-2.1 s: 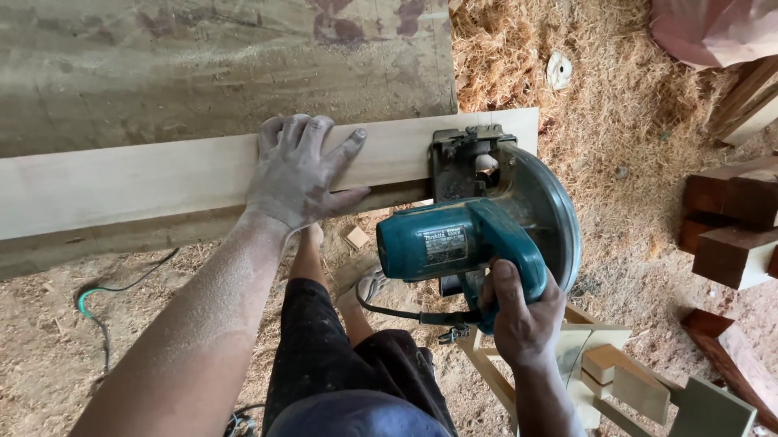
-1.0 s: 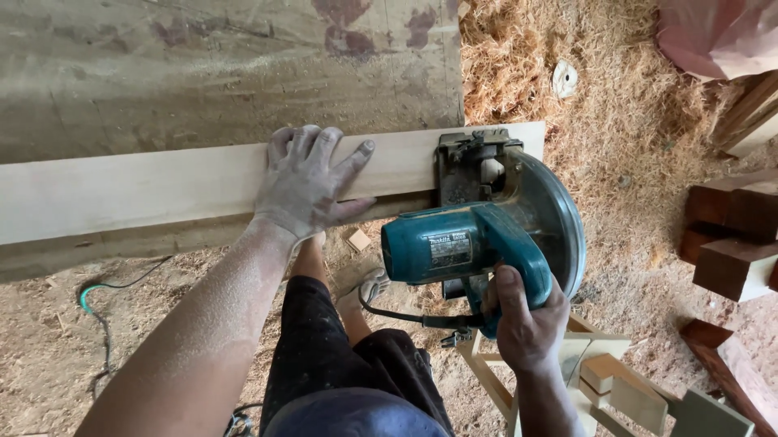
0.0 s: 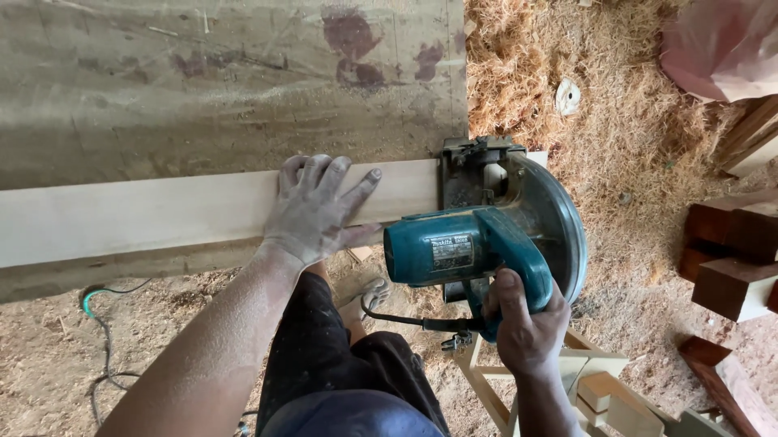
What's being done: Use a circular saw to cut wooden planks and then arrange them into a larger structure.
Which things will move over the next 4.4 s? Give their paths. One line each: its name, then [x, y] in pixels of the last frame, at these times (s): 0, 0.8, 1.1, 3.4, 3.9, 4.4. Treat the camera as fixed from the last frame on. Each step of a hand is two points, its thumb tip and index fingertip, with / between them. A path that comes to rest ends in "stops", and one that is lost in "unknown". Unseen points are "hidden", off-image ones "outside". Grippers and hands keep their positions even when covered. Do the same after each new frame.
teal circular saw: [491, 238] [502, 180] [539, 173] outside outside hidden
pale grooved wooden plank: [243, 206] [235, 210] [235, 211] hidden [303, 177] [155, 238]
right hand: [508, 274]/[498, 283] [503, 237]/[494, 251] [498, 245]/[494, 252] outside [468, 328]/[472, 323] [312, 268]/[312, 191]

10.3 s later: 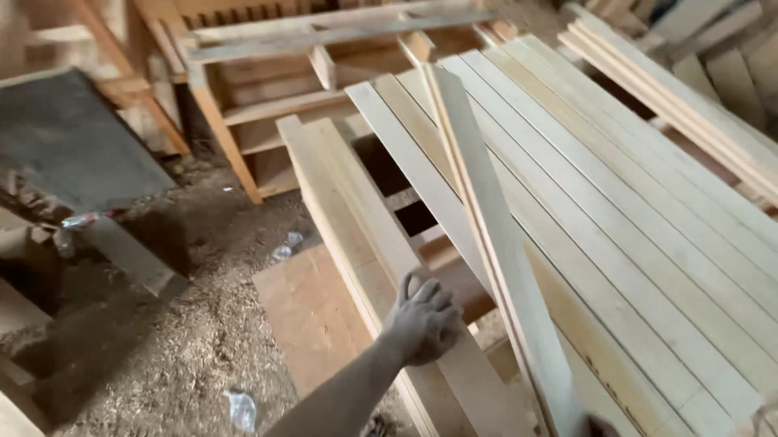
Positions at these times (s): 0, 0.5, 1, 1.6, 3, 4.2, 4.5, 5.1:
pale grooved wooden plank: hidden [481, 290] [461, 274] [437, 278] [616, 218] [427, 264] [431, 255] [433, 271]
left hand: [453, 333]/[459, 310] [416, 263]/[428, 218] [408, 235]/[454, 202] [395, 246]/[413, 218] [514, 277]/[560, 155] [367, 225]/[407, 200] [381, 214]/[399, 188] [358, 158]/[352, 132]

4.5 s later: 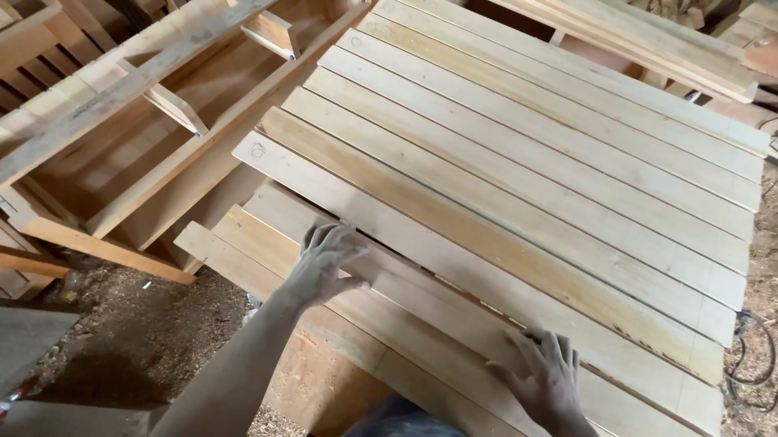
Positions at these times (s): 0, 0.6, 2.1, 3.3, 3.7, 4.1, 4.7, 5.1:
left hand: [368, 291]/[369, 250] [299, 230]/[275, 205] [253, 213]/[228, 224] [255, 217]/[220, 223] [240, 212]/[220, 217] [257, 206]/[241, 203] [260, 205]/[244, 192] [260, 206]/[242, 191]
right hand: [491, 367]/[509, 334] [635, 397]/[682, 390] outside outside outside outside stops

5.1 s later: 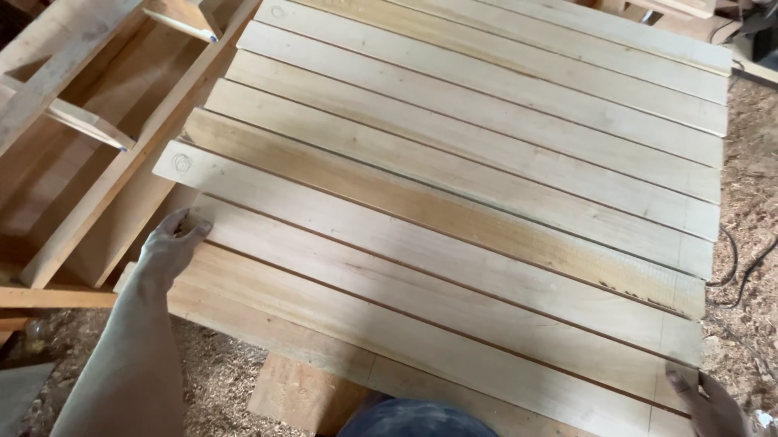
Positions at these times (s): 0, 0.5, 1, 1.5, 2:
pale grooved wooden plank: [428, 295] [389, 290] [412, 295] [444, 302] [462, 310]
left hand: [209, 226]/[185, 212] [194, 229]/[189, 230] unknown
right hand: [671, 369]/[682, 373] [663, 380]/[680, 365] [652, 365]/[694, 345] [515, 335]/[539, 300] [505, 373]/[530, 327]

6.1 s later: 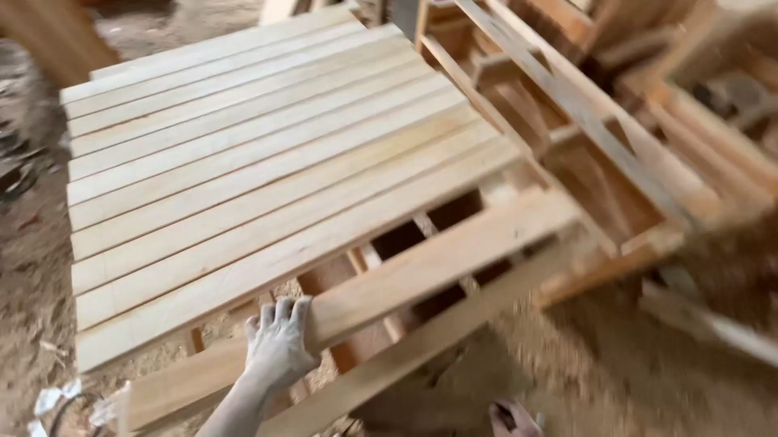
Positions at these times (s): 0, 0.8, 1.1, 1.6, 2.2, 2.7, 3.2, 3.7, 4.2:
tan plank with small knot near its end: [365, 297] [385, 291] [377, 298] [372, 289] [385, 332] [400, 349] [389, 357] [396, 350] [404, 345]
left hand: [313, 364]/[307, 300] [319, 355]/[307, 295] [315, 366]/[307, 296] [314, 347]/[303, 287] [337, 400]/[318, 322] [346, 386]/[322, 346] [337, 316]/[316, 271] stops
right hand: [497, 393]/[502, 385] [459, 281]/[420, 249] [457, 283]/[421, 252] [452, 270]/[411, 245] [478, 306]/[432, 273] [476, 339]/[435, 292] stops

